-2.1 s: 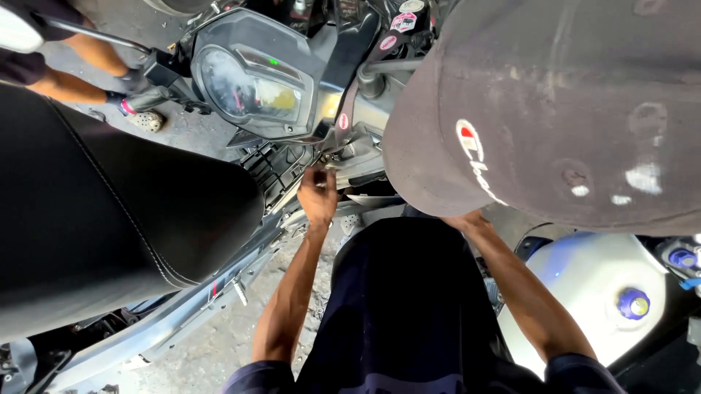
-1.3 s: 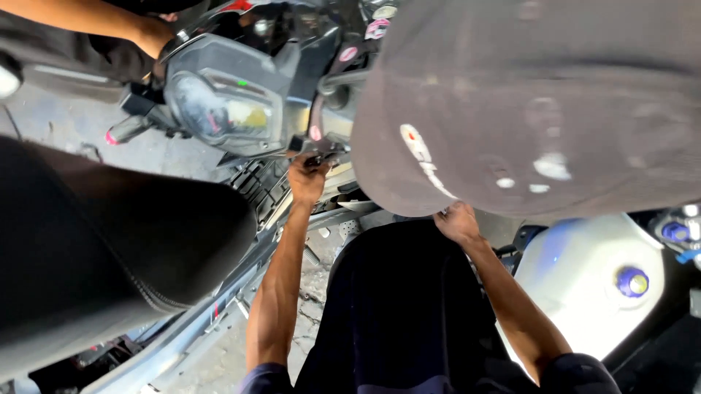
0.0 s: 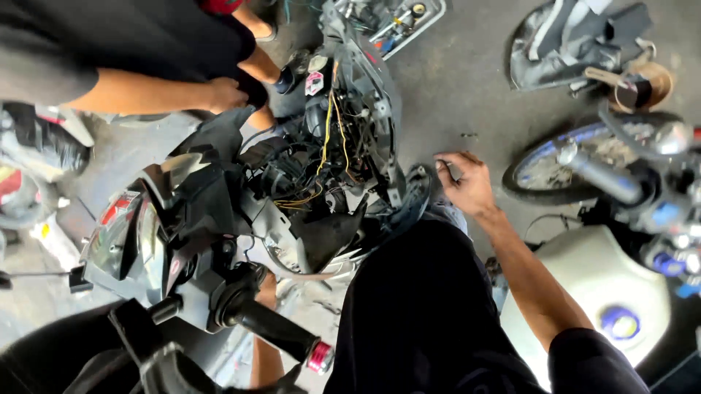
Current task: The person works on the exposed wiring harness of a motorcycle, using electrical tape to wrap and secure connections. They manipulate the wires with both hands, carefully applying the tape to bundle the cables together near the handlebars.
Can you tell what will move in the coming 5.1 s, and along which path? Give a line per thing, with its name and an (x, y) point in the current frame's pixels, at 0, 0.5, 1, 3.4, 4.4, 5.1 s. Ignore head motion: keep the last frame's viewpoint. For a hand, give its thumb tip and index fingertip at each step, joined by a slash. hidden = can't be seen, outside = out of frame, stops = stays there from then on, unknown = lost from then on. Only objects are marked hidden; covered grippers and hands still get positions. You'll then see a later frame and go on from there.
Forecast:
black electrical tape roll: (418, 10) (418, 10) (418, 10) (410, 16) (378, 119) (361, 131)
yellow and orange wire bundle: (328, 135) (328, 135) (328, 135) hidden (326, 129) (312, 142)
left hand: (283, 246)/(288, 247) (376, 254)/(369, 248) (388, 219)/(380, 210) (344, 105)/(340, 105) (332, 134)/(334, 132) (330, 152)/(329, 146)
right hand: (439, 163)/(433, 156) (343, 110)/(332, 100) (336, 94)/(328, 90) (406, 3)/outside (366, 113)/(363, 105) (353, 127)/(348, 120)

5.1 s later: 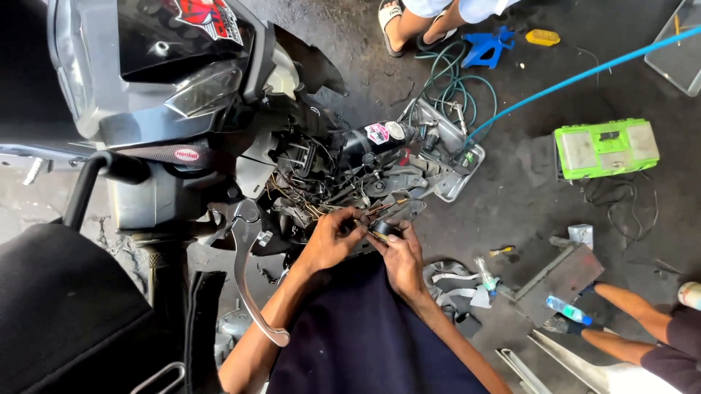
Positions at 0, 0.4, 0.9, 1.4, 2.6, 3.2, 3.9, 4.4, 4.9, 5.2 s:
black electrical tape roll: (380, 233) (382, 237) (368, 236) (379, 246) (397, 206) (385, 215) (375, 209) (382, 203) (366, 197) (357, 194)
yellow and orange wire bundle: (369, 212) (369, 213) (368, 210) (372, 208) (377, 193) (376, 195) (375, 196) (393, 191) (383, 193) (379, 194)
left hand: (365, 230)/(368, 224) (365, 228)/(365, 228) (357, 218)/(365, 218) (368, 232)/(372, 225) (369, 194)/(372, 194) (369, 194)/(374, 188) (375, 193)/(374, 188) (391, 188)/(391, 186) (379, 186)/(372, 184) (377, 195)/(370, 197)
right hand: (389, 236)/(390, 226) (377, 246)/(383, 235) (368, 243)/(372, 223) (386, 224)/(368, 235) (387, 215)/(397, 209) (376, 215)/(383, 206) (365, 213)/(367, 207) (373, 207)/(388, 204) (367, 197)/(365, 195) (369, 194)/(369, 190)

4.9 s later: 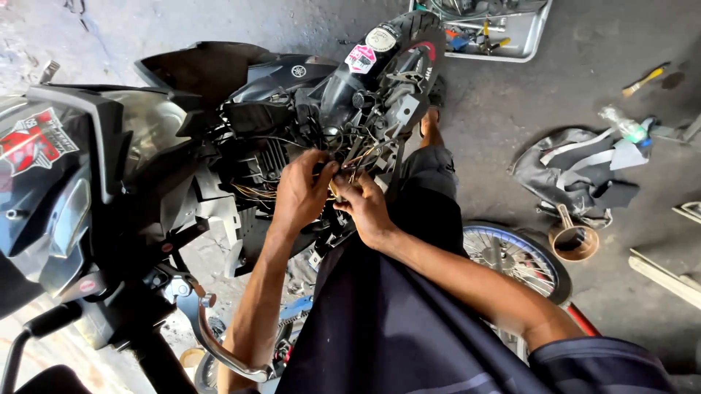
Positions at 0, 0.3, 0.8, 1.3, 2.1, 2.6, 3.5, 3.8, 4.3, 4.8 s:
black electrical tape roll: (333, 181) (320, 184) (335, 192) (329, 192) (330, 165) (335, 168) (355, 192) (350, 196) (333, 172) (323, 169)
yellow and orange wire bundle: (350, 164) (346, 169) (335, 170) (338, 168) (345, 174) (347, 177) (343, 177) (347, 177) stops
left hand: (336, 165)/(332, 163) (339, 176)/(336, 179) (325, 171)/(327, 165) (327, 180)/(329, 176) (328, 182)/(329, 178) (328, 184)/(329, 180) (322, 179)/(334, 177) (347, 208)/(345, 174) (336, 195)/(336, 170) (343, 171)/(331, 148)
right hand: (335, 178)/(338, 173) (335, 174)/(335, 169) (338, 175)/(359, 136) (335, 172)/(335, 168) (346, 178)/(357, 135) (344, 179)/(370, 133) (353, 173)/(359, 136) (350, 178)/(358, 136) (350, 185)/(348, 173) (352, 181)/(354, 179)

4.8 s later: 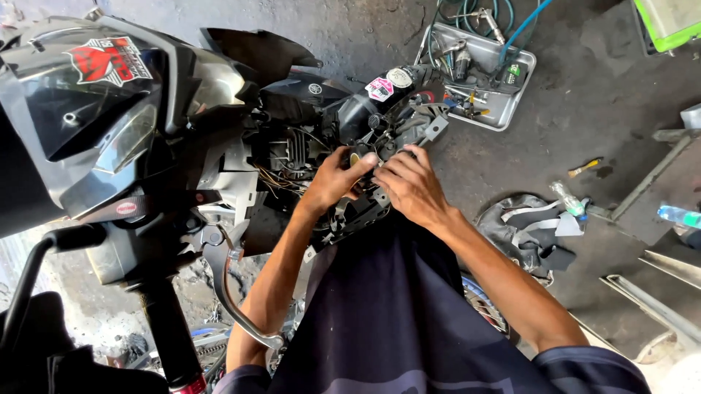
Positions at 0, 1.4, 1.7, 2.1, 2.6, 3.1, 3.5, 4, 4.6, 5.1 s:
black electrical tape roll: (353, 162) (371, 182) (364, 154) (366, 184) (358, 203) (375, 169) (380, 189) (394, 191) (389, 209) (384, 225)
left hand: (376, 164)/(359, 147) (375, 205)/(378, 176) (363, 165)/(354, 153) (370, 199)/(365, 166) (365, 205)/(379, 179) (364, 172)/(370, 148) (364, 174)/(366, 171) (385, 185)/(383, 182) (375, 162)/(378, 170) (375, 167)/(372, 171)
right hand: (377, 178)/(378, 176) (381, 167)/(383, 174) (376, 176)/(380, 180) (378, 169)/(377, 173) (377, 174)/(380, 177) (378, 172)/(382, 177) (382, 169)/(375, 167) (388, 179)/(385, 175) (348, 239)/(358, 239) (372, 227)/(365, 217)

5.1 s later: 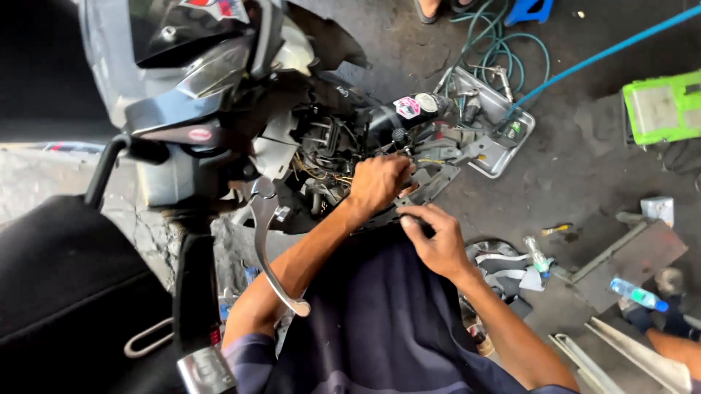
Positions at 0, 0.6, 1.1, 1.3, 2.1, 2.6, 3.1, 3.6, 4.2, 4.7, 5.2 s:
black electrical tape roll: (414, 222) (390, 205) (375, 195) (363, 192) (363, 188) (360, 186) (365, 200) (361, 173) (358, 201) (362, 170) (375, 174)
yellow and orange wire bundle: (407, 173) (396, 162) stops
left hand: (410, 169)/(403, 173) (336, 200)/(334, 188) (357, 168)/(358, 157) (354, 167)/(355, 168) (357, 178)/(361, 177) (359, 182)/(364, 167) (359, 184)/(361, 177) (355, 187)/(356, 181) (356, 183)/(359, 175) (356, 188)/(357, 185) (358, 181)/(360, 160)
right hand: (403, 221)/(396, 212) (392, 197)/(389, 182) (369, 197)/(377, 184) (357, 201)/(368, 185) (357, 188)/(371, 177) (364, 178)/(359, 181) (374, 170)/(371, 177) (350, 188)/(362, 176) (377, 167)/(373, 177) (367, 182)/(367, 171) (382, 165)/(375, 168)

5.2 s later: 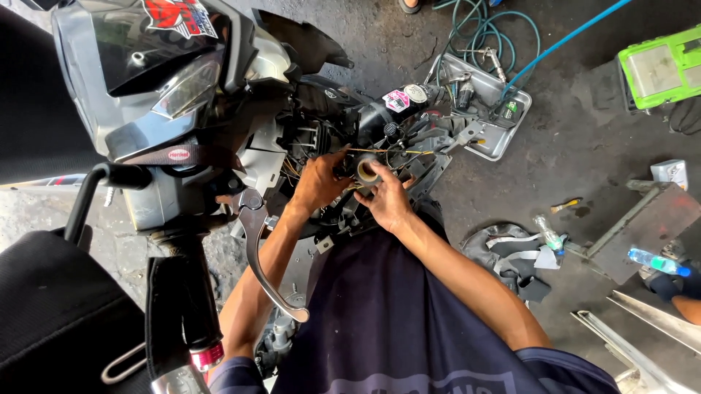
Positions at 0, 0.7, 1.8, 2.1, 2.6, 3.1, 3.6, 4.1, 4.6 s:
black electrical tape roll: (368, 171) (352, 172) (346, 163) (344, 180) (355, 169) (345, 165) (356, 189) (348, 179) (341, 175)
left hand: (351, 180)/(351, 158) (353, 186)/(349, 172) (354, 172)/(355, 147) (357, 195)/(368, 166) (359, 192)/(366, 144) (361, 191)/(355, 154) (359, 201)/(366, 157) (340, 187)/(349, 163) (360, 182)/(357, 171)
right hand: (373, 161)/(368, 165) (361, 175)/(358, 176) (367, 176)/(363, 176) (365, 176)/(362, 176) (362, 182)/(366, 183) (365, 181)/(366, 183) (360, 175)/(360, 177) (361, 180)/(356, 174) (362, 176)/(364, 175)

